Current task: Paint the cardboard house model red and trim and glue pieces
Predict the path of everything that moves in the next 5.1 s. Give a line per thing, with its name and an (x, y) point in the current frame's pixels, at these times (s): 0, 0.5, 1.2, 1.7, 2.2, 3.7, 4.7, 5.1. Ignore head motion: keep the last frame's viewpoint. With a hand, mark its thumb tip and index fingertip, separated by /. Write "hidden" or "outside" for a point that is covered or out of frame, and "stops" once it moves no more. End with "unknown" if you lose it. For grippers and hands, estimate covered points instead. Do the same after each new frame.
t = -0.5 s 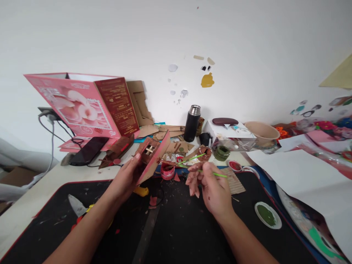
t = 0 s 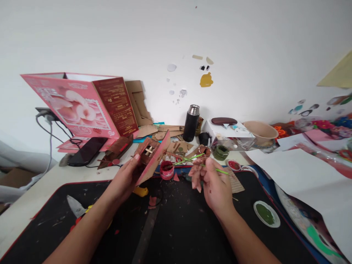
green paintbrush: (198, 165) (196, 167) (197, 166) (201, 162) (201, 163) (205, 161) (208, 161) (211, 156)
right hand: (207, 157)/(193, 165) (205, 158)/(192, 167) (205, 158)/(192, 168) (215, 154)/(199, 163) (209, 154)/(196, 164) (216, 152)/(201, 162) (218, 151)/(203, 162) (223, 149)/(208, 156)

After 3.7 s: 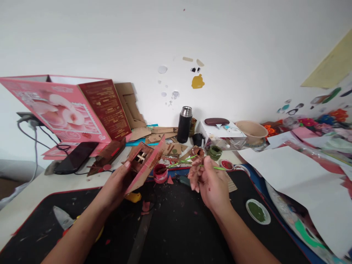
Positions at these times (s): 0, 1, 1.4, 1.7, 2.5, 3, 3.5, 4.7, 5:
green paintbrush: (197, 164) (199, 163) (202, 159) (200, 164) (194, 167) (191, 170) (196, 166) (198, 165) (204, 160)
left hand: (134, 158)/(143, 157) (135, 161)/(144, 164) (137, 162)/(144, 159) (135, 161)/(144, 162) (135, 160)/(141, 164) (133, 160)/(144, 162) (135, 160)/(143, 162) (135, 160)/(143, 159) (135, 161)/(144, 164)
right hand: (206, 154)/(193, 165) (209, 154)/(195, 164) (213, 151)/(199, 159) (215, 154)/(197, 163) (204, 158)/(190, 169) (200, 160)/(188, 172) (207, 156)/(194, 167) (209, 154)/(196, 165) (224, 152)/(203, 159)

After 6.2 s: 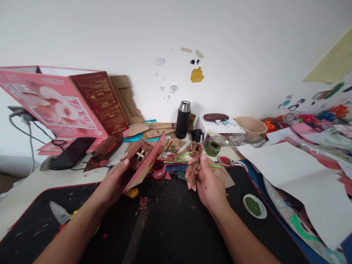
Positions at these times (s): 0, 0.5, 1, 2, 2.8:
green paintbrush: (191, 164) (178, 173) (184, 167) (185, 167) (188, 165)
right hand: (202, 153)/(190, 165) (187, 162)/(176, 176) (195, 158)/(184, 168) (197, 157)/(184, 168) (201, 155)/(187, 166)

